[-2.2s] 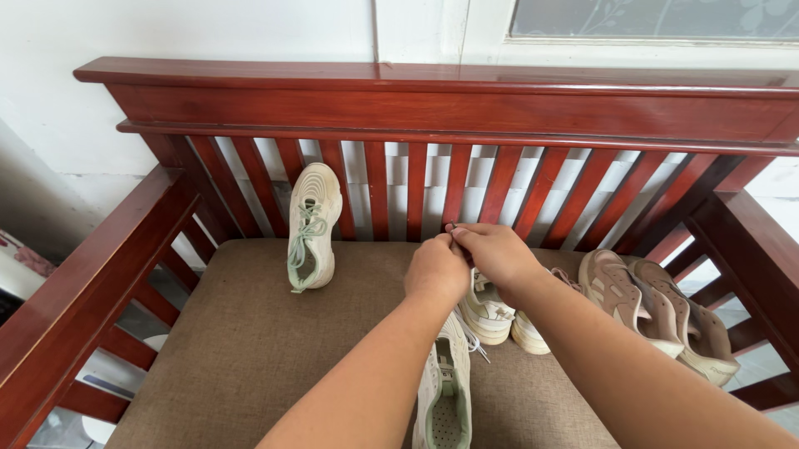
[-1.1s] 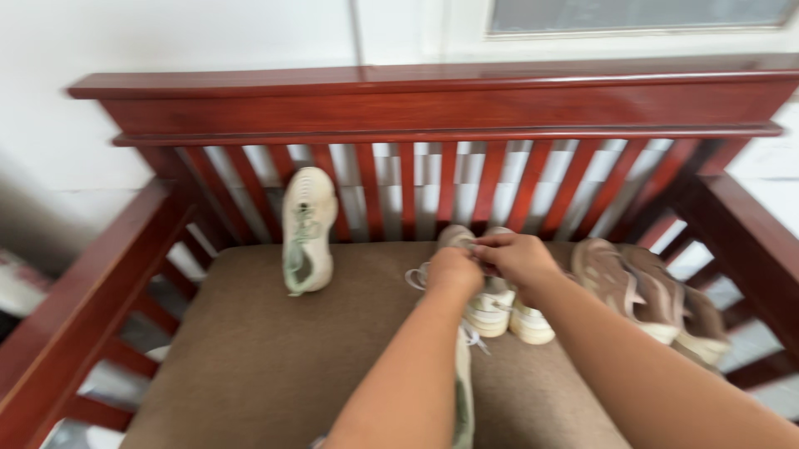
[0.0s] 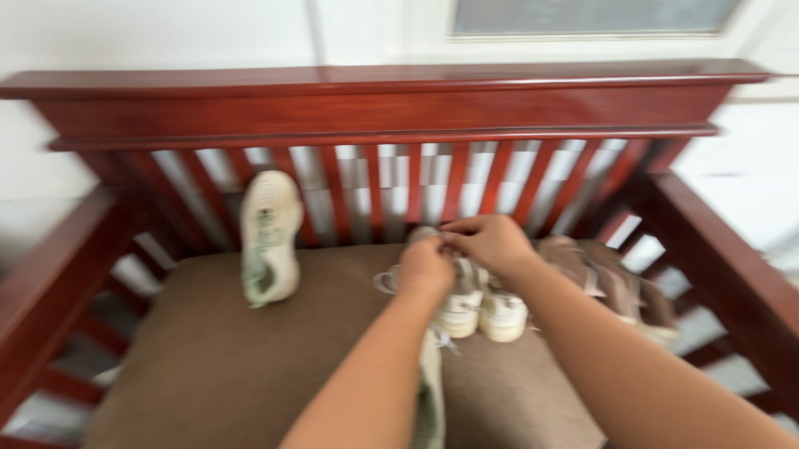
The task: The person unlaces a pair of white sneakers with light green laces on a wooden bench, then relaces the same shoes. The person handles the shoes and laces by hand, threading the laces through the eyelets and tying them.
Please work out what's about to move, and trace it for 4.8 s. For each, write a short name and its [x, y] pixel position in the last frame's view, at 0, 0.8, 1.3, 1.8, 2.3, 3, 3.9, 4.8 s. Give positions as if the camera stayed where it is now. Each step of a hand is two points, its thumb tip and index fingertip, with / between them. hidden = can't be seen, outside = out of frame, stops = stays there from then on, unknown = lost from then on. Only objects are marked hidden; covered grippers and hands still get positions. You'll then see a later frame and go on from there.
white sneaker without laces: [428, 393] [428, 393] [428, 393] [428, 393] [428, 393] [428, 393] [396, 368] [368, 287]
loose light green shoelace: hidden hidden hidden [578, 220] [554, 227] [458, 289] [320, 317] [289, 221]
left hand: [448, 244]/[449, 240] [460, 227]/[455, 236] [452, 228]/[458, 231] [457, 245]/[461, 266] [427, 236]/[425, 258] [446, 301]/[421, 286] [348, 305]/[346, 308] [348, 271]/[348, 274]
right hand: [447, 238]/[445, 231] [459, 218]/[459, 221] [455, 215]/[453, 219] [513, 184]/[507, 186] [522, 192]/[511, 191] [418, 261]/[407, 266] [423, 355]/[411, 303] [396, 271]/[388, 248]

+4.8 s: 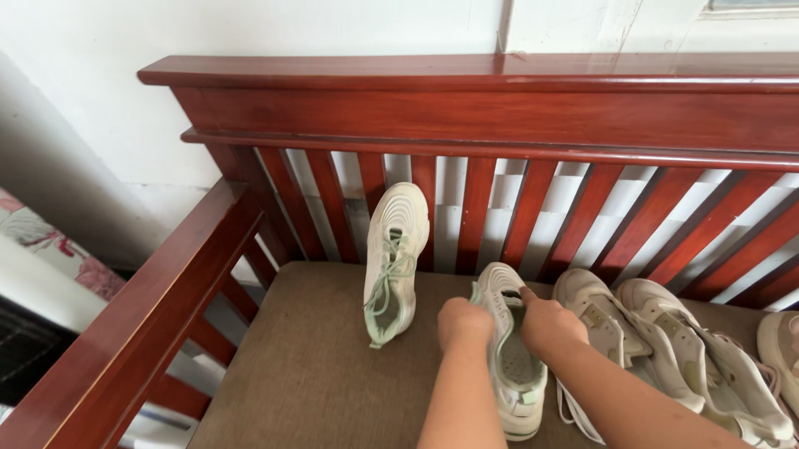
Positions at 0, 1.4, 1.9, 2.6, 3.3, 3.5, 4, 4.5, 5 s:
white sneaker without laces: [513, 347] [513, 340] [508, 330] [514, 329] [516, 332] stops
white sneaker with green laces: [395, 262] [395, 262] [395, 262] [395, 262] [395, 262] [395, 262] [395, 262] [397, 250] [391, 318]
loose light green shoelace: [476, 294] [490, 366] stops
left hand: [478, 313]/[475, 313] [511, 291]/[501, 309] [538, 303]/[506, 304] [534, 302]/[480, 290] [510, 293]/[480, 286] [512, 293]/[480, 285] [518, 291]/[489, 285] [400, 286]/[358, 262] [390, 352]/[354, 318]
right hand: [539, 322]/[526, 286] [497, 331]/[514, 290] [495, 358]/[515, 306] [508, 360]/[525, 303] [494, 344]/[515, 283] [493, 343]/[519, 285] [495, 343]/[517, 288] [513, 345]/[512, 291] [506, 344]/[520, 302]

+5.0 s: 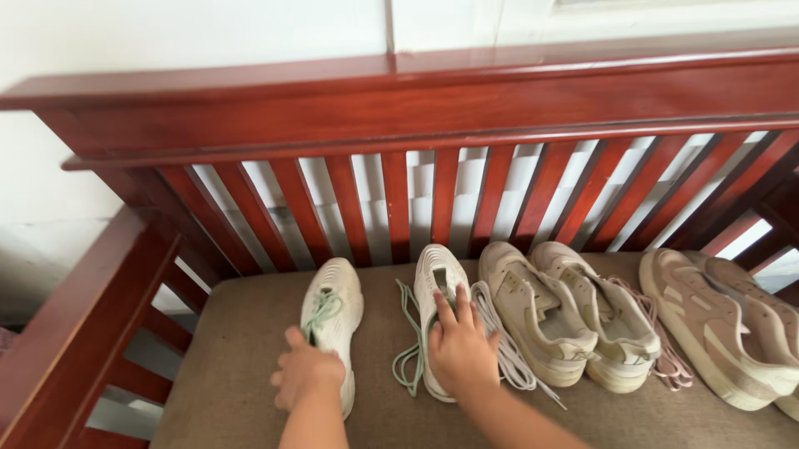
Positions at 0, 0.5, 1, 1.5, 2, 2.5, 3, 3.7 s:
white sneaker without laces: [442, 316] [448, 346] [475, 338] stops
white sneaker with green laces: [331, 327] [355, 421] [433, 407] [519, 350] [543, 406] [544, 418] [539, 414] [530, 418]
left hand: [332, 358]/[293, 332] [360, 444]/[316, 423] outside/[405, 432] [554, 430]/[494, 386] outside/[536, 446] outside [588, 418]/[571, 407] [516, 392]/[514, 387]
right hand: [434, 328]/[443, 289] [442, 390]/[453, 334] [459, 396]/[459, 340] [564, 395]/[558, 340] outside/[581, 415] [572, 435]/[577, 404] [589, 444]/[559, 380] [570, 444]/[543, 409]

